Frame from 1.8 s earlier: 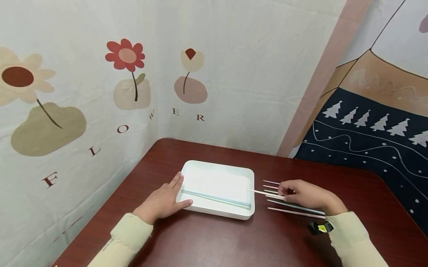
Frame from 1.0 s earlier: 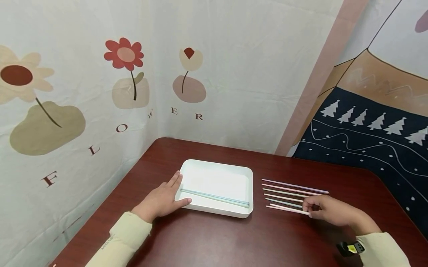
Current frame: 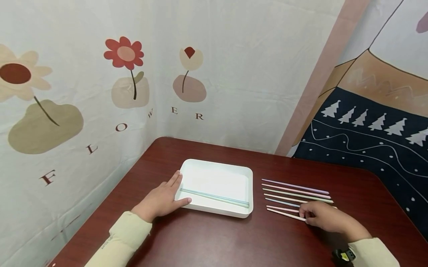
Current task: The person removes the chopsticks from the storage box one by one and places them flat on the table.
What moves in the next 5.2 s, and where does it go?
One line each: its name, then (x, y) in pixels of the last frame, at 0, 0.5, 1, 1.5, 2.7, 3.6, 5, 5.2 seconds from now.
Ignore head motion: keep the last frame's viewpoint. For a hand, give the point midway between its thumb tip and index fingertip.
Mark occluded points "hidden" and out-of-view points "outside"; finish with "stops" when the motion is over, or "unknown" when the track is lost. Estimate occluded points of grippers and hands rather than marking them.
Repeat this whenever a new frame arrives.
light blue chopstick: (215, 196) (215, 196) (215, 196) (215, 196) (215, 196) (215, 196) (215, 187) (215, 185)
right hand: (298, 221) (299, 222) (292, 217) (269, 198) (210, 186) (202, 195) (203, 187) (204, 185)

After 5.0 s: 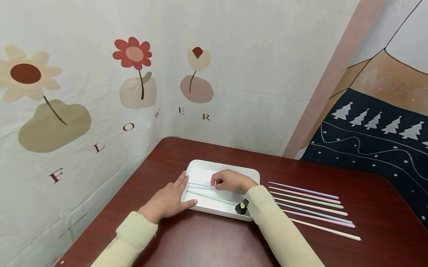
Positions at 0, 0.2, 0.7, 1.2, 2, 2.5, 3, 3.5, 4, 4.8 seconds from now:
light blue chopstick: (221, 188) (221, 186) (222, 183) (232, 183) (275, 191) (298, 204) (315, 224) (316, 231) (316, 233) (320, 235)
right hand: (209, 188) (209, 187) (212, 183) (223, 184) (266, 191) (287, 203) (301, 223) (302, 229) (302, 231) (297, 221)

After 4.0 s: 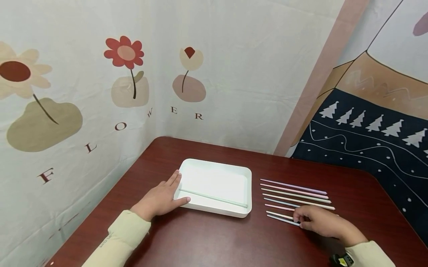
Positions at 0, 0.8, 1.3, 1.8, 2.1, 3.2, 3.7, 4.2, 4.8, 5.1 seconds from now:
pale green chopstick: (213, 198) (213, 198) (213, 198) (213, 198) (213, 198) (213, 196) (213, 195) (211, 192) (212, 188) (213, 183)
right hand: (292, 226) (287, 216) (257, 195) (224, 186) (211, 187) (200, 196) (200, 195) (201, 193) (199, 190) (200, 186)

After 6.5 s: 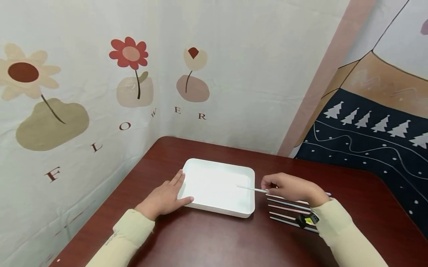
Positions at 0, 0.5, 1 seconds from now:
pale green chopstick: (271, 192) (295, 213) (308, 232)
right hand: (260, 194) (283, 213) (293, 230)

